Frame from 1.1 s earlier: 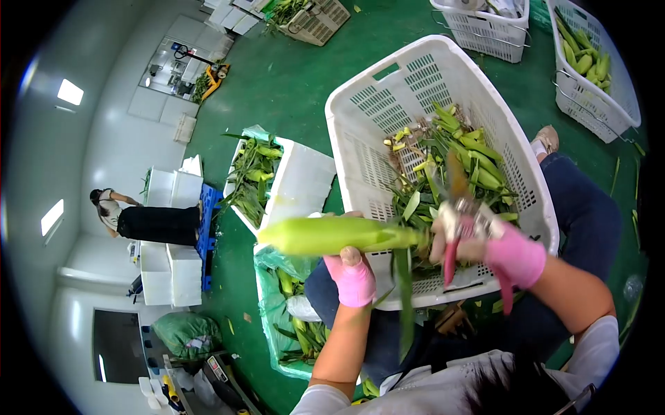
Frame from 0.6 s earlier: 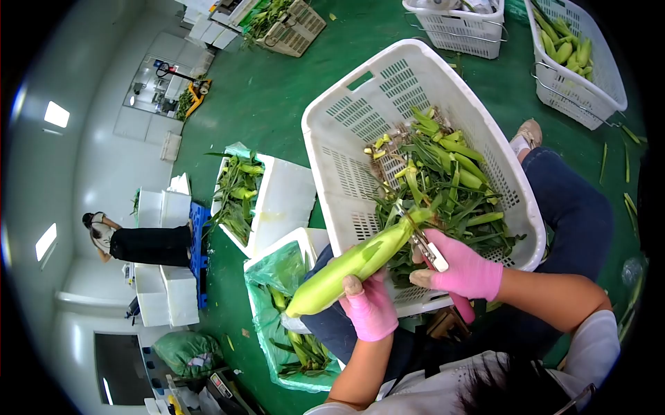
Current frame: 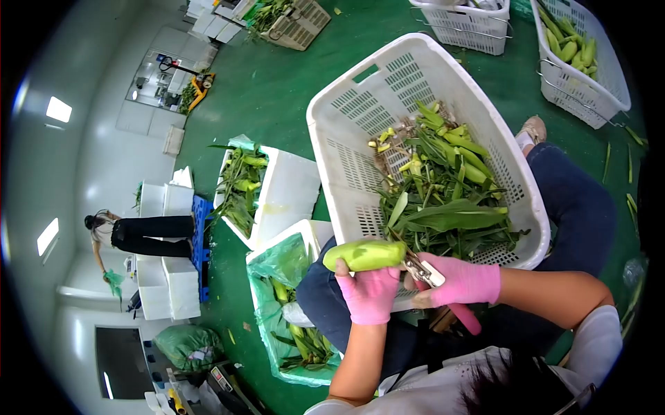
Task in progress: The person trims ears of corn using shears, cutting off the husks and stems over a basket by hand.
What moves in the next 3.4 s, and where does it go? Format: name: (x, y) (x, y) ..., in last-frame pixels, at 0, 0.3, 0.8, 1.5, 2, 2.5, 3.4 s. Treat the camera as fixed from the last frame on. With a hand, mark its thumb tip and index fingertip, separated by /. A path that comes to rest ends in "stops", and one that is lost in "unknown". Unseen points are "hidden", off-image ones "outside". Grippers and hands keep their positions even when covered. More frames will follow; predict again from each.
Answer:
green ear of corn: (364, 255) (306, 301) hidden hidden hidden hidden hidden
red-handled pruning shears: (428, 274) (437, 247) (412, 290) (440, 273) (438, 286) (442, 281) outside
plastic-wrapped ice bottle: (296, 313) (296, 313) (296, 313) (296, 313) (296, 320) (276, 326) hidden
left hand: (335, 263)/(363, 239) (284, 306)/(303, 286) outside (341, 302)/(340, 296) (342, 312)/(336, 305) (269, 327)/(262, 323) outside
right hand: (413, 306)/(406, 279) (431, 272)/(426, 264) (417, 280)/(409, 287) (451, 267)/(429, 269) (456, 276)/(433, 283) (451, 273)/(434, 280) outside

